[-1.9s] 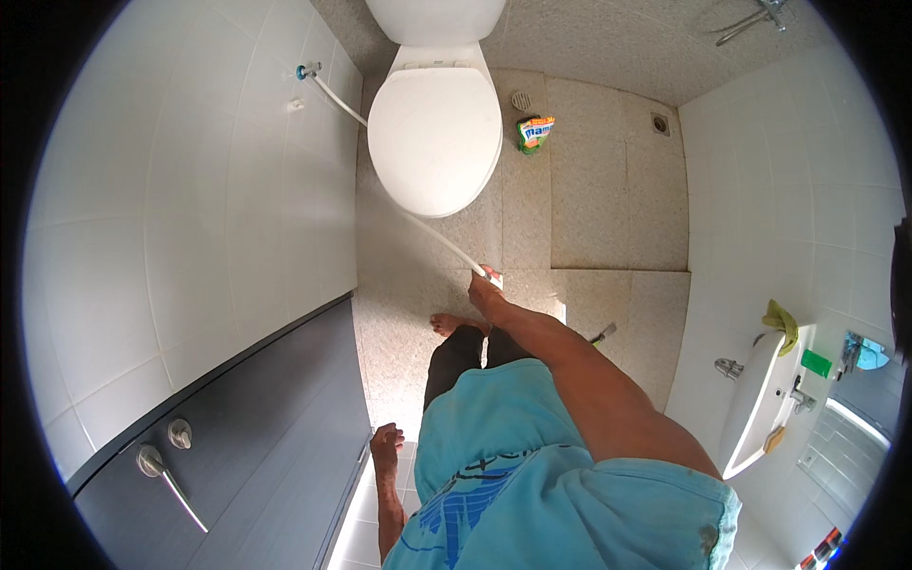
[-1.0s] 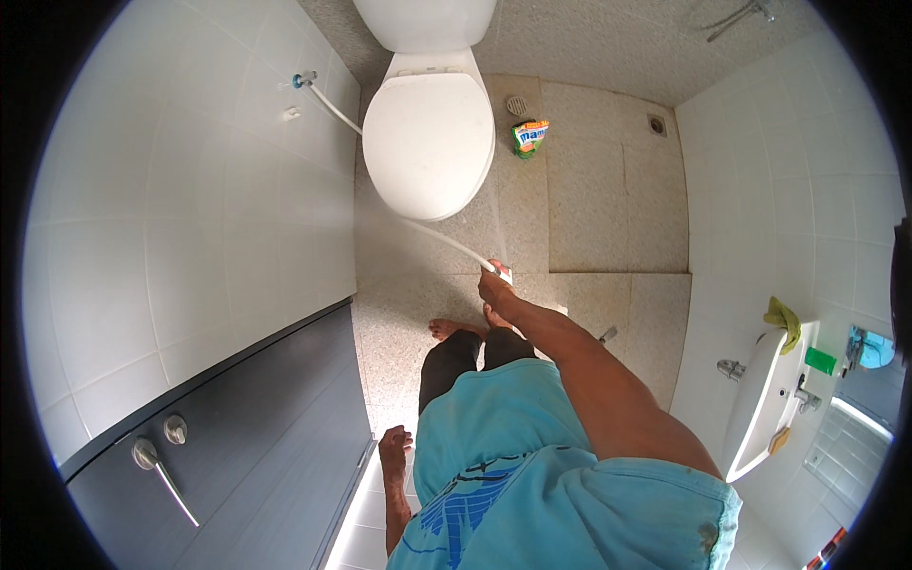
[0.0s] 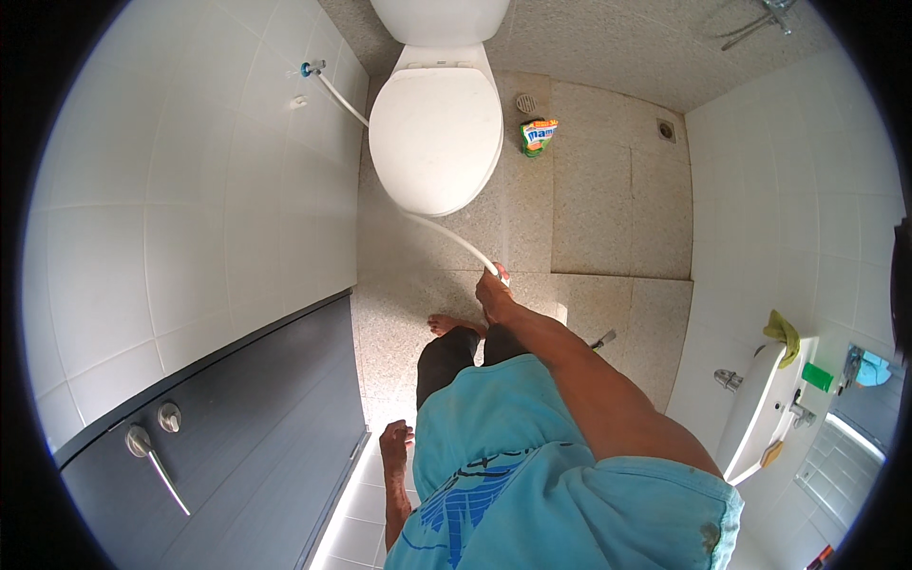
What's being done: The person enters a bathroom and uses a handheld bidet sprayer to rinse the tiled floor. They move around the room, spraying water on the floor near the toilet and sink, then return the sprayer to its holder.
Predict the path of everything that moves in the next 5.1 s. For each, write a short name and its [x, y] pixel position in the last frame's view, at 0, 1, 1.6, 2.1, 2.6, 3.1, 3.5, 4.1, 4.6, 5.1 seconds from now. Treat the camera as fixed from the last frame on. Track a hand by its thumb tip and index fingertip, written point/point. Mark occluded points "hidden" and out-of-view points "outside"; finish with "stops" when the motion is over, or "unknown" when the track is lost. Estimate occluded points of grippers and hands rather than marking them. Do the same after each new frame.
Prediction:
white handheld bidet sprayer with hose: [500, 278] [504, 269] [513, 259] [505, 266] [492, 272] [489, 285] [498, 286] [495, 286] [499, 269] [513, 245]
right hand: [501, 292]/[504, 287] [508, 274]/[505, 271] [517, 263]/[514, 259] [507, 284]/[506, 270] [490, 289]/[494, 287] [482, 326]/[481, 308] [496, 315]/[498, 306] [496, 303]/[501, 301] [499, 286]/[502, 283] [513, 255]/[515, 252]

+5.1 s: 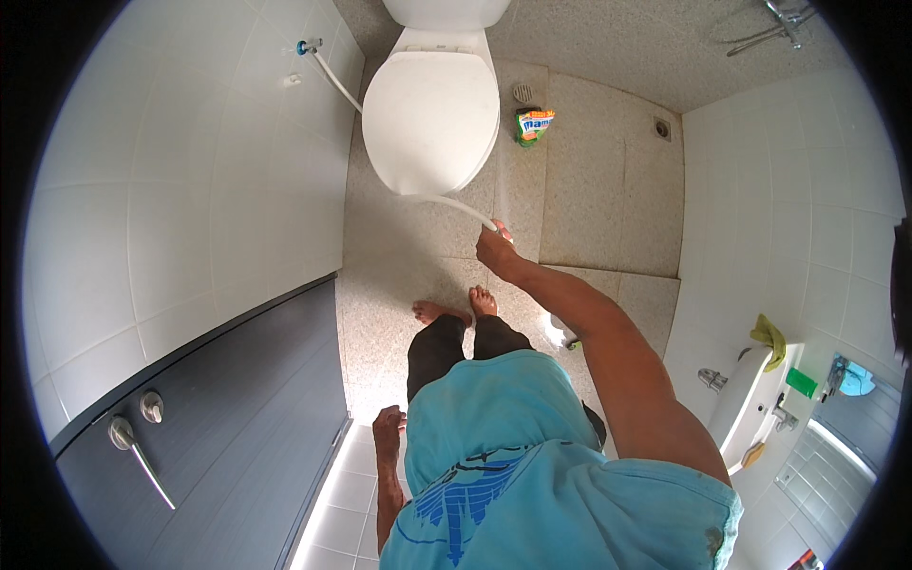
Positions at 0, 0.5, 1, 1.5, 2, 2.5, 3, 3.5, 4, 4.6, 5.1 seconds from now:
white handheld bidet sprayer with hose: [503, 234] [508, 239] [502, 242] [509, 234] [483, 248] [483, 292] [493, 296] [474, 237] [474, 208] [494, 163] [524, 129]
left hand: [398, 411]/[399, 407] [401, 402]/[403, 398] [402, 400]/[404, 397] [402, 397]/[404, 394] [409, 362]/[407, 352] [451, 281]/[473, 252] [451, 295]/[460, 278] [428, 246]/[428, 251] [431, 231]/[433, 243] [428, 204]/[425, 195] [339, 297]/[339, 299]
right hand: [503, 244]/[505, 241] [511, 245]/[509, 244] [499, 241]/[498, 239] [513, 251]/[517, 250] [496, 276]/[503, 269] [499, 326]/[498, 315] [481, 317]/[487, 315] [469, 276]/[454, 265] [499, 215]/[472, 192] [502, 163]/[488, 149] [528, 128]/[515, 122]

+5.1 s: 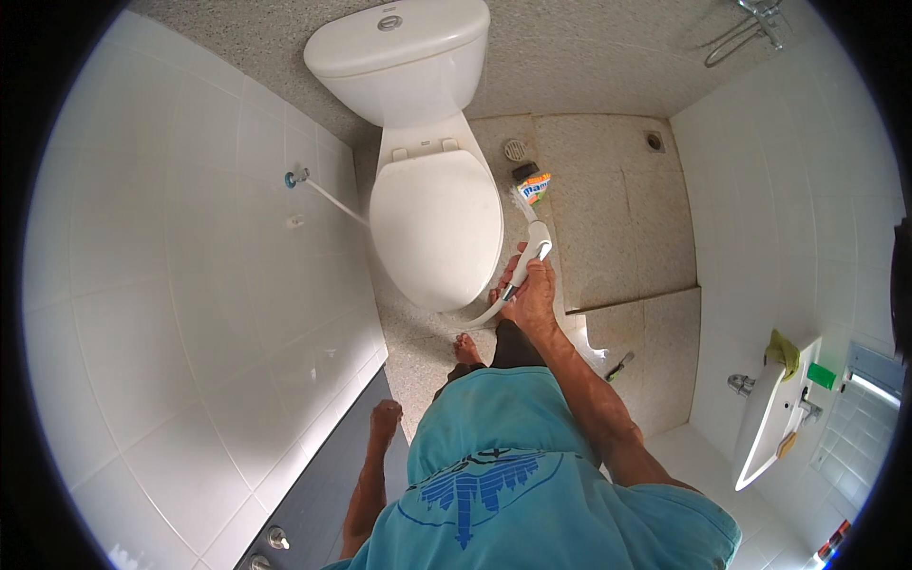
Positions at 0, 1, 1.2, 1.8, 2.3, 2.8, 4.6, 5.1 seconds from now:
white handheld bidet sprayer with hose: [529, 256] [556, 245] [549, 246] [557, 248] [548, 250] [565, 245] [371, 313] [339, 283]
left hand: [399, 405]/[399, 405] [406, 404]/[407, 402] [407, 400]/[409, 398] [407, 401]/[409, 399] [407, 400]/[409, 397] [407, 399]/[409, 396] [402, 423]/[405, 419] [400, 434]/[402, 433]
right hand: [533, 258]/[519, 248] [558, 246]/[546, 235] [553, 248]/[540, 238] [558, 248]/[547, 240] [554, 252]/[533, 242] [569, 247]/[556, 234] [370, 326]/[366, 316] [334, 293]/[333, 292]

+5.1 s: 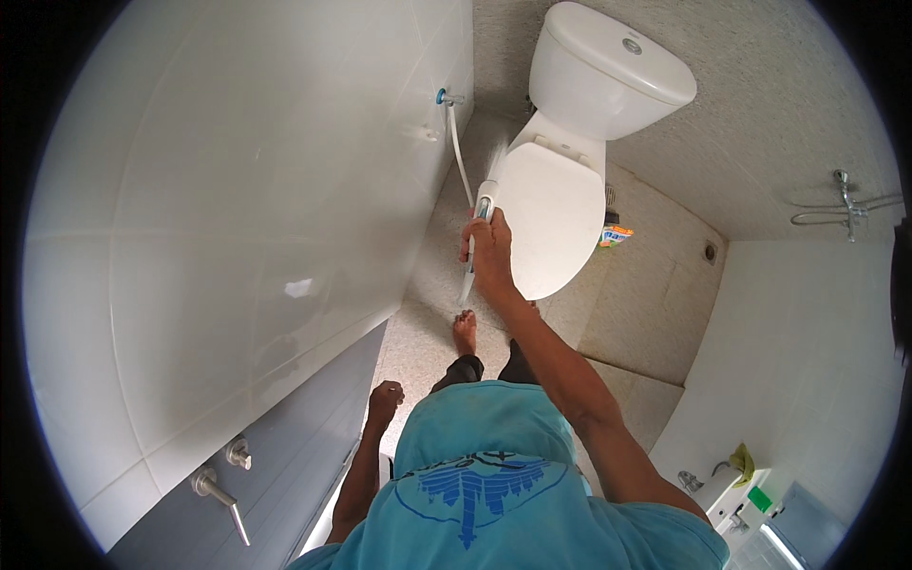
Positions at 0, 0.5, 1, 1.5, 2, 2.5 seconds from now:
white handheld bidet sprayer with hose: [483, 214] [483, 215] [478, 181] [465, 163] [475, 139] [490, 149]
left hand: [400, 390]/[401, 389] [400, 390]/[401, 388] [392, 395]/[394, 394] [385, 399]/[388, 399] [386, 413]/[388, 411] [394, 421]/[395, 418]
right hand: [474, 220]/[468, 218] [477, 224]/[472, 221] [470, 187]/[467, 190] [460, 168]/[460, 174] [466, 143]/[468, 148] [486, 147]/[482, 148]

